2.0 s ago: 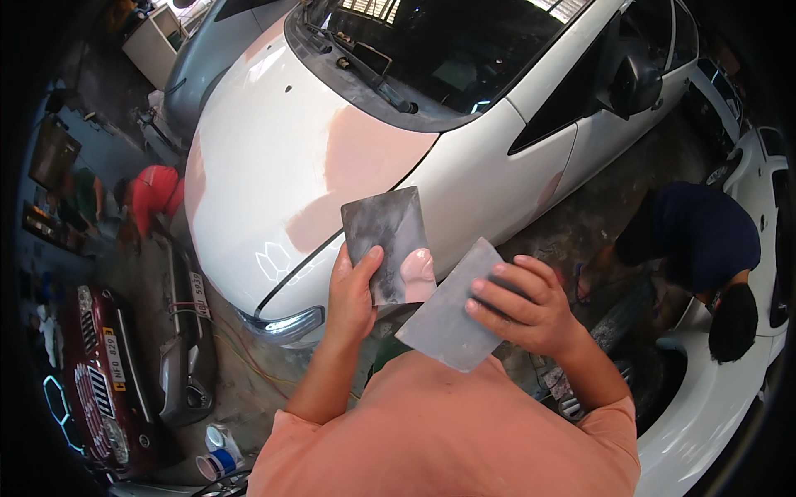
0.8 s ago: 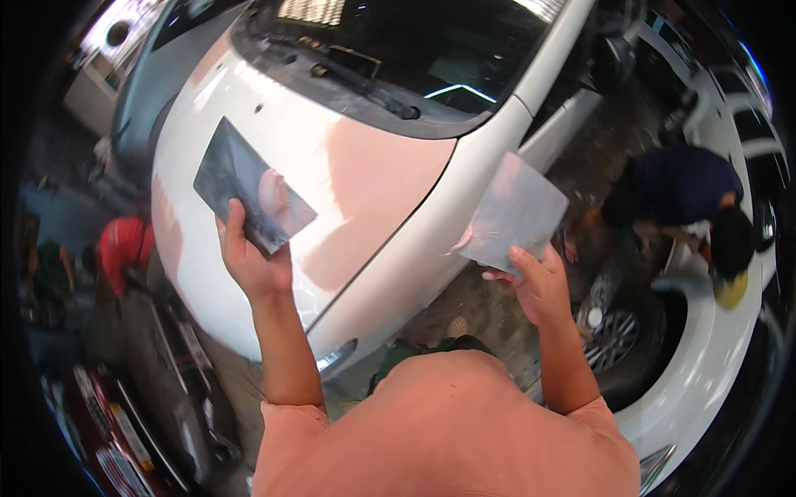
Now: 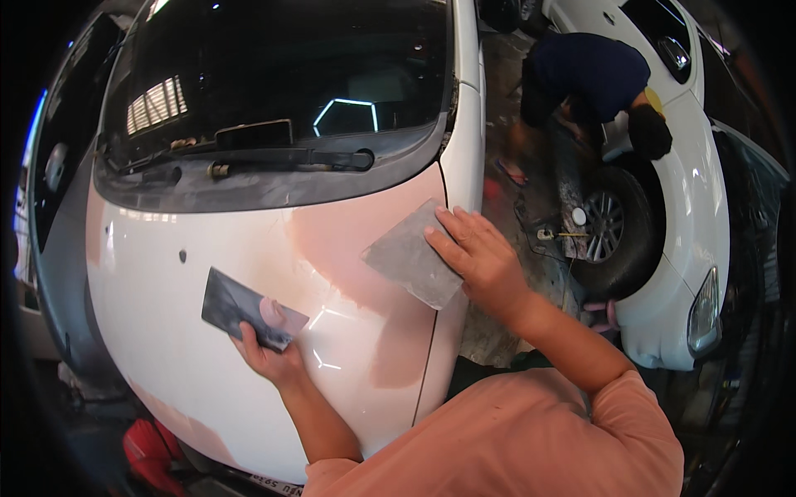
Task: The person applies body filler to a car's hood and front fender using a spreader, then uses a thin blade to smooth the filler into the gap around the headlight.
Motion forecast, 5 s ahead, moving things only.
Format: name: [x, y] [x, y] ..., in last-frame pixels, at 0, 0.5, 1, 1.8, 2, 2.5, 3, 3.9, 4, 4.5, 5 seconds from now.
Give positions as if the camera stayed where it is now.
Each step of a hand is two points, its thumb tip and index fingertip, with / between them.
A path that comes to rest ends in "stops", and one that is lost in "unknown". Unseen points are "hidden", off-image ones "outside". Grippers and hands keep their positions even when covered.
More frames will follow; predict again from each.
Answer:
light grey filler spreader: [418, 253] [417, 233] [412, 231] [415, 219] [417, 226] [443, 236] [473, 247] [450, 220] [461, 224] [458, 196] [461, 203]
right hand: [460, 253]/[442, 232] [452, 233]/[435, 204] [445, 230]/[434, 202] [448, 221]/[437, 194] [450, 228]/[440, 199] unknown

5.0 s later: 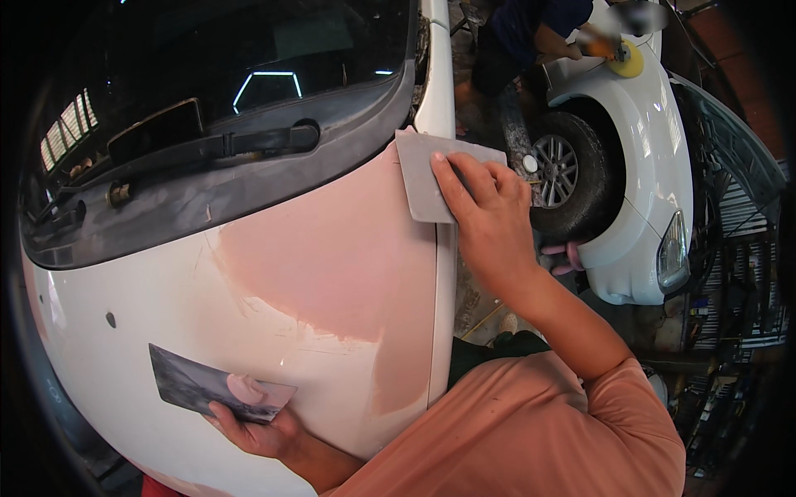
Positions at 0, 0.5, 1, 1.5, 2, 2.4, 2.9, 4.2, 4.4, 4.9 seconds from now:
dark metal plate with pink filler: [218, 385] [217, 388] [219, 385] [219, 381] [219, 378] [320, 343] [525, 272] [300, 441] stops
light grey filler spreader: [448, 176] [435, 191] [435, 170] [448, 189] [533, 237] [600, 221] [574, 259] [377, 147] [386, 140] [414, 112]
right hand: [466, 208]/[443, 164] [455, 216]/[426, 178] [459, 200]/[429, 159] [471, 216]/[441, 178] [536, 265]/[526, 231] [600, 252]/[599, 214] [568, 281]/[572, 270] [421, 112]/[340, 120] [433, 105]/[353, 112] [459, 82]/[381, 83]

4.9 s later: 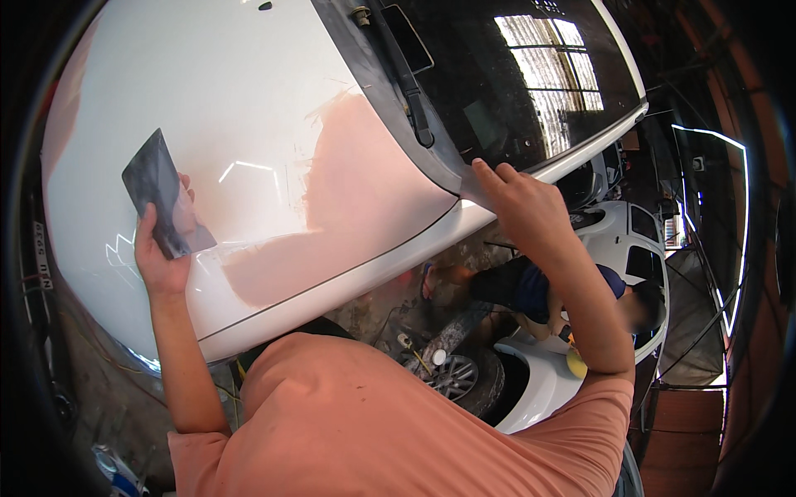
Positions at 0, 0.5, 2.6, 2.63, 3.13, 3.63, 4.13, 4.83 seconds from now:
dark metal plate with pink filler: [165, 196] [401, 279] [217, 127] [217, 127] [235, 128] [407, 410] [398, 439] [373, 483]
light grey filler spreader: [478, 188] [511, 277] [470, 218] [470, 216] [539, 289] [484, 388] [457, 457] [399, 476]
left hand: [147, 205]/[167, 175] [383, 264]/[396, 236] [200, 111]/[223, 122] [200, 111]/[223, 122] [215, 111]/[250, 104] [411, 405]/[416, 385] [395, 442]/[396, 420] [371, 492]/[361, 468]
right hand: [505, 202]/[487, 162] [535, 280]/[542, 227] [448, 241]/[459, 235] [449, 238]/[460, 233] [521, 296]/[512, 286] [495, 400]/[489, 384] [446, 466]/[458, 452] [397, 478]/[397, 476]

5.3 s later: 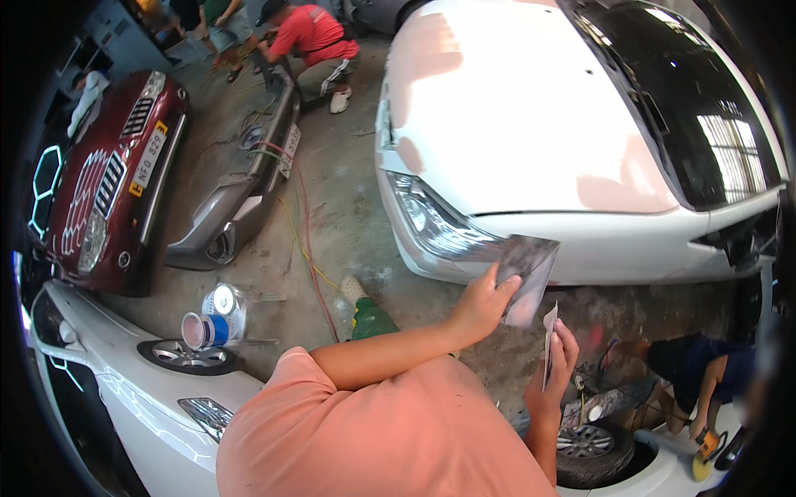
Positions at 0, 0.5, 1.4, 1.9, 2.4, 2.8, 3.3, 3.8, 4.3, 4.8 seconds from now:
dark metal plate with pink filler: [525, 280] [298, 175] [253, 76] [286, 34] outside outside outside outside outside outside
light grey filler spreader: [549, 344] [392, 219] [335, 77] [368, 36] [409, 2] outside outside outside outside [370, 4]
left hand: [518, 281]/[515, 262] [284, 175]/[295, 170] [234, 71]/[242, 81] [265, 27]/[275, 38] outside outside outside outside outside outside
right hand: [530, 356]/[540, 337] [393, 238]/[394, 209] [338, 74]/[343, 76] [369, 32]/[376, 36] outside/[415, 2] outside outside outside outside/[354, 5] [371, 5]/[372, 3]

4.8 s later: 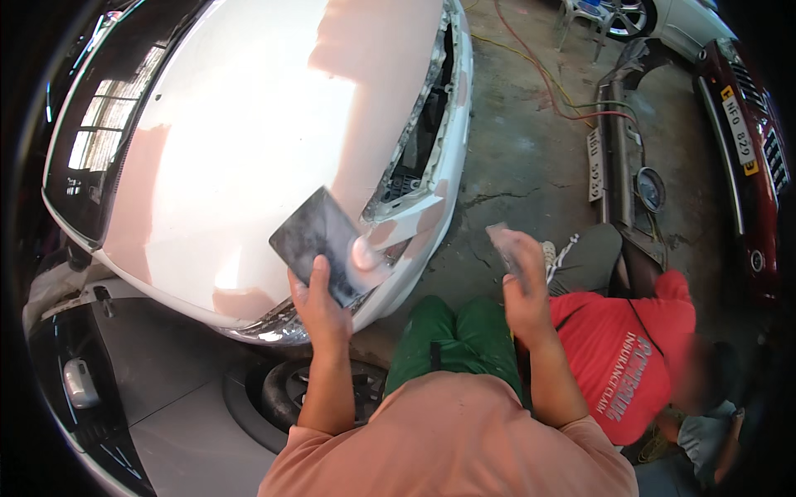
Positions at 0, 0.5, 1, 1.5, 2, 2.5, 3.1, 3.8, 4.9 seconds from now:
dark metal plate with pink filler: [328, 247] [325, 262] [301, 337] [315, 338] [314, 345] [314, 344] [310, 341] [299, 344] [311, 345]
light grey filler spreader: [507, 255] [447, 264] [489, 237] [401, 247] [397, 235] [393, 225] [401, 227] [393, 234] [408, 221]
left hand: [322, 261]/[310, 241] [332, 279]/[306, 267] [297, 349]/[273, 331] [312, 354]/[288, 331] [312, 353]/[314, 337] [309, 353]/[300, 333] [308, 350]/[302, 336] [296, 351]/[297, 340] [305, 352]/[298, 336]
right hand: [502, 279]/[500, 246] [454, 278]/[443, 256] [531, 247]/[499, 220] [399, 274]/[390, 256] [398, 264]/[384, 252] [395, 258]/[384, 246] [400, 258]/[387, 244] [375, 261]/[378, 237] [411, 253]/[396, 245]

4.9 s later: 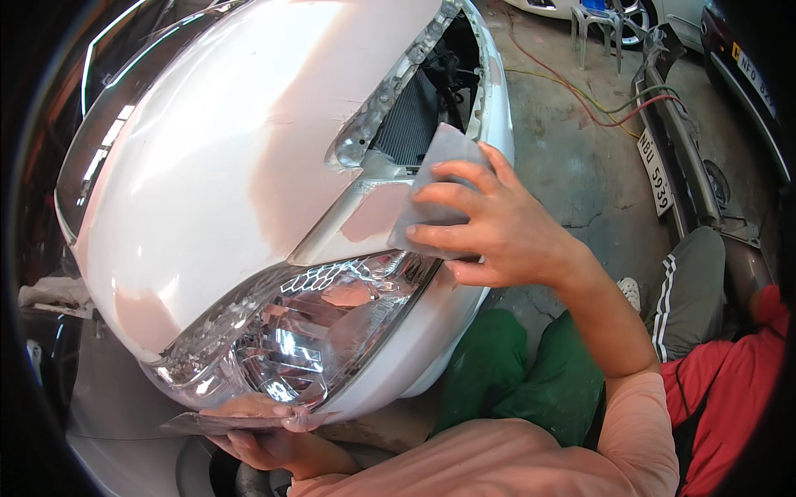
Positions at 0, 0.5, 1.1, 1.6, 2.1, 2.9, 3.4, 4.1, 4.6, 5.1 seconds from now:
dark metal plate with pink filler: [245, 422] [248, 416] [252, 407] [251, 410] [252, 408] [251, 410] [248, 405] [522, 305] [508, 320] [459, 356]
light grey filler spreader: [442, 193] [427, 200] [462, 207] [415, 187] [431, 174] [409, 197] [431, 187] [595, 317] [582, 322] [564, 304]
left hand: [225, 431]/[227, 401] [223, 430]/[204, 387] [245, 461]/[215, 394] [230, 434]/[208, 387] [232, 431]/[199, 388] [230, 429]/[195, 385] [236, 412]/[200, 398] [510, 309]/[511, 290] [502, 330]/[497, 309] [452, 368]/[444, 344]
right hand: [452, 263]/[421, 239] [442, 267]/[412, 244] [495, 232]/[456, 197] [432, 227]/[395, 208] [479, 192]/[433, 172] [422, 239]/[383, 234] [443, 230]/[408, 227] [582, 337]/[601, 302] [579, 341]/[583, 313] [572, 308]/[577, 292]

